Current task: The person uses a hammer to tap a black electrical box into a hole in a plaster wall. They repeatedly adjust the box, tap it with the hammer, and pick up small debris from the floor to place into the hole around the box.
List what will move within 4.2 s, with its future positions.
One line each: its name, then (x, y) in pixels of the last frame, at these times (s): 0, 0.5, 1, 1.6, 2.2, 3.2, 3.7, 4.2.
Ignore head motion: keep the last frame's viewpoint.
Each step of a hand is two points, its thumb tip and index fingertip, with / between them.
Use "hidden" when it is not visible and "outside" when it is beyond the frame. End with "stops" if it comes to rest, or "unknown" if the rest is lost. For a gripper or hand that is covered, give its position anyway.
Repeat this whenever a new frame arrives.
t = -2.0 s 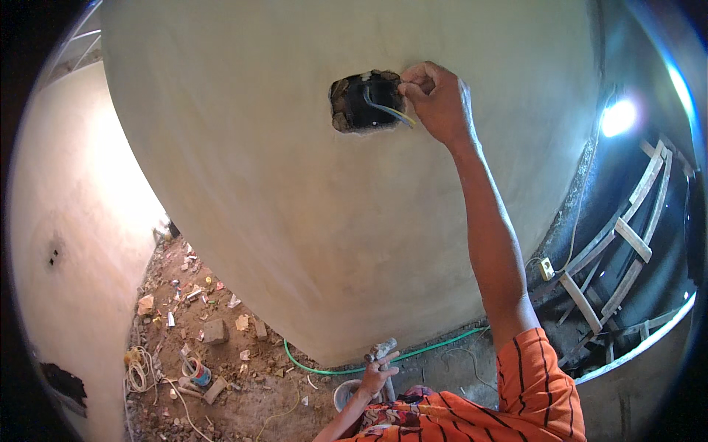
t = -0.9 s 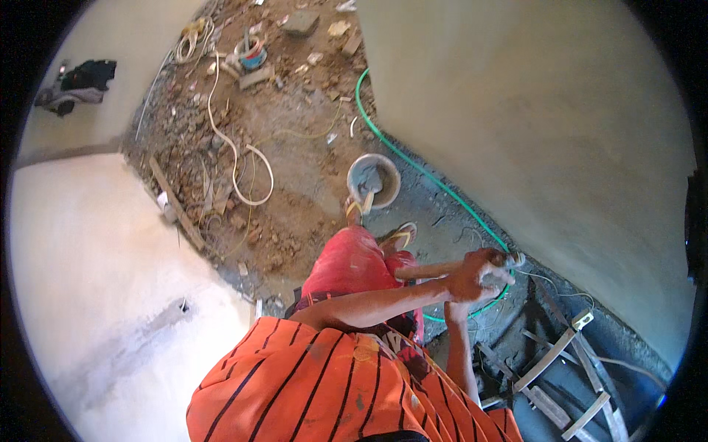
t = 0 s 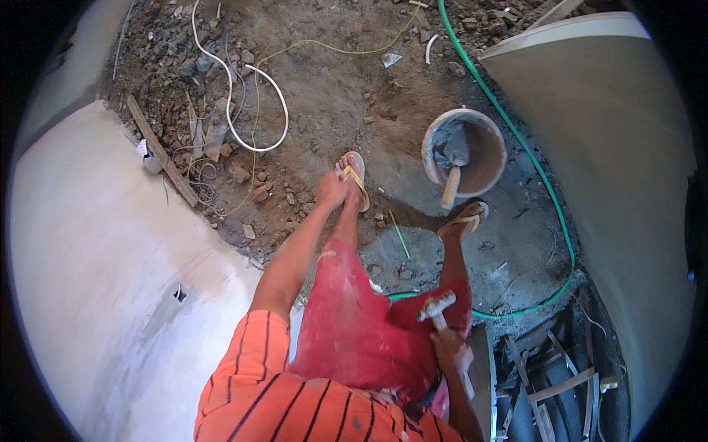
hammer with wooden handle: (442, 326) (443, 334) (439, 293) (486, 315) (510, 339) (518, 328) (516, 314) hidden
small grey stone chip: hidden (359, 120) (291, 82) hidden hidden hidden hidden hidden
left hand: (348, 183)/(343, 180) (360, 124)/(357, 116) (280, 86)/(301, 70) unknown
right hand: (434, 337)/(445, 341) (440, 319)/(447, 322) (429, 315)/(434, 310) (460, 325)/(464, 321) (504, 338)/(496, 334) (527, 331)/(516, 330) (516, 321)/(507, 322) unknown

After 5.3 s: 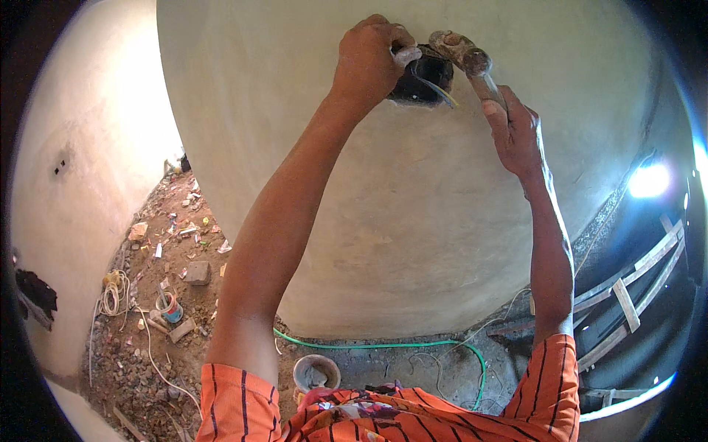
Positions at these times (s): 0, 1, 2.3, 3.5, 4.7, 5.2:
hammer with wooden handle: (480, 77) (540, 133) (533, 210) (510, 251) (476, 185) (473, 156)
black electrical box: (423, 80) (437, 83) (444, 85) (437, 82) (437, 82) (445, 81)
left hand: (413, 53)/(409, 42) (427, 64)/(434, 53) (431, 67)/(432, 51) (451, 112)/(450, 105) (421, 97)/(412, 78) (429, 101)/(442, 63)
right hand: (483, 102)/(489, 96) (538, 158)/(543, 151) (531, 227)/(527, 222) (514, 263)/(497, 264) (471, 195)/(457, 197) (465, 168)/(452, 171)

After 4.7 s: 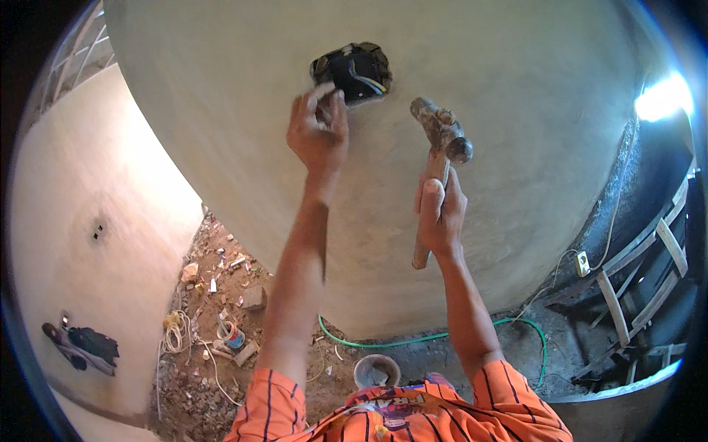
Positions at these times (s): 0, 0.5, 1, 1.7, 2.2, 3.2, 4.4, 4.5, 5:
hammer with wooden handle: (438, 166) (422, 135) (421, 132) (423, 126) (425, 127) (403, 131) hidden hidden (363, 392)
left hand: (344, 97)/(327, 84) (355, 98)/(344, 55) (358, 93)/(343, 50) (360, 93)/(346, 50) (358, 100)/(343, 54) (353, 101)/(337, 58) (328, 439)/(332, 437) (318, 432)/(322, 431) (273, 428)/(269, 426)
right hand: (429, 180)/(425, 184) (410, 153)/(410, 159) (412, 141)/(412, 152) (411, 136)/(414, 151) (413, 137)/(415, 149) (393, 144)/(401, 148) (456, 431)/(461, 436) (441, 421)/(446, 425) (359, 401)/(364, 403)

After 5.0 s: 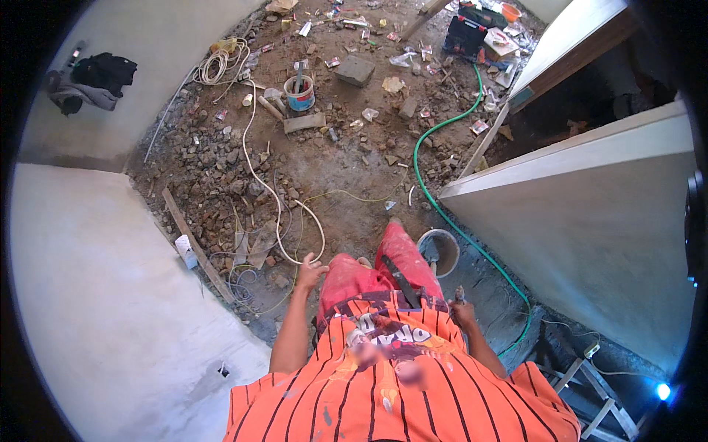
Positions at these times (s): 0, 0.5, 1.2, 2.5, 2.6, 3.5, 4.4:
hammer with wooden handle: (460, 296) (451, 237) (398, 180) (377, 178) (376, 179) (376, 180) (366, 175)
flat tan debris chip: hidden hidden hidden (341, 150) (341, 150) (328, 139) hidden
left hand: (327, 267)/(316, 255) (333, 212)/(332, 207) (337, 167)/(339, 165) (340, 152)/(340, 149) (341, 152)/(341, 148) (328, 138)/(323, 145) (300, 117)/(298, 118)
right hand: (449, 301)/(452, 306) (442, 238)/(443, 239) (388, 180)/(392, 183) (370, 182)/(378, 181) (369, 182)/(378, 182) (369, 184)/(378, 183) (359, 177)/(368, 177)

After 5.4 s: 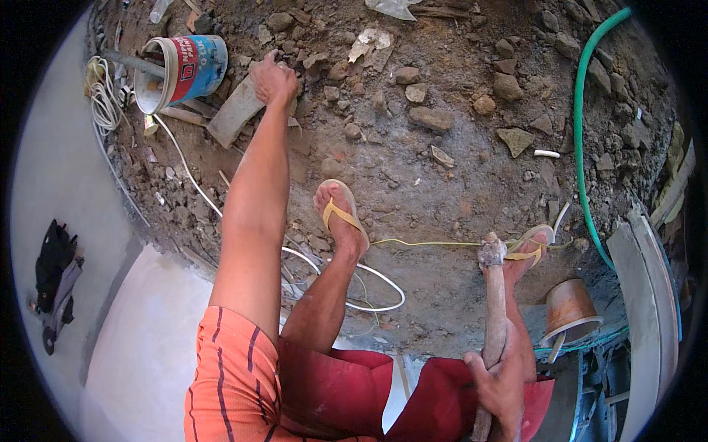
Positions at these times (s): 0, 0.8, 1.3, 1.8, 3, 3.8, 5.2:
hammer with wooden handle: (496, 309) (490, 305) (460, 302) (480, 307) (568, 319) hidden hidden
small plaster fragment: hidden (316, 26) (332, 61) hidden (591, 170) hidden hidden
left hand: (284, 66)/(274, 54) (328, 27)/(315, 23) (336, 55)/(331, 65) (431, 184)/(440, 179) (592, 177)/(589, 173) unknown
right hand: (472, 359)/(498, 323) (466, 355)/(500, 318) (448, 359)/(479, 319) (459, 359)/(490, 315) (551, 337)/(555, 312) unknown

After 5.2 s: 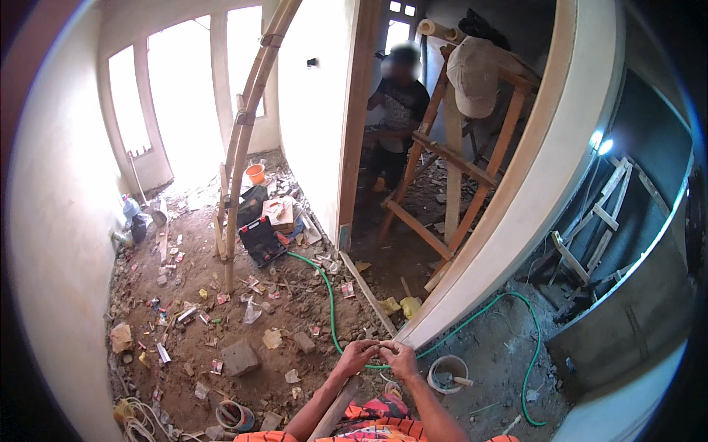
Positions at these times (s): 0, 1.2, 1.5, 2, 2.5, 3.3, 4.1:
hammer with wooden handle: (341, 404) (340, 412) (344, 411) (370, 398) (430, 378) (440, 406) (458, 396)
small plaster fragment: (378, 347) (377, 358) (375, 361) (420, 353) (514, 338) (552, 320) (583, 159)
left hand: (378, 349)/(378, 344) (355, 342)/(358, 342) (369, 347)/(372, 348) (415, 348)/(414, 351) (451, 334)/(453, 336) (443, 370)/(446, 373) (449, 358)/(452, 358)
right hand: (383, 349)/(382, 345) (375, 356)/(374, 353) (379, 360)/(378, 362) (422, 353)/(418, 355) (517, 331)/(515, 332) (555, 313)/(554, 316) (587, 164)/(580, 160)

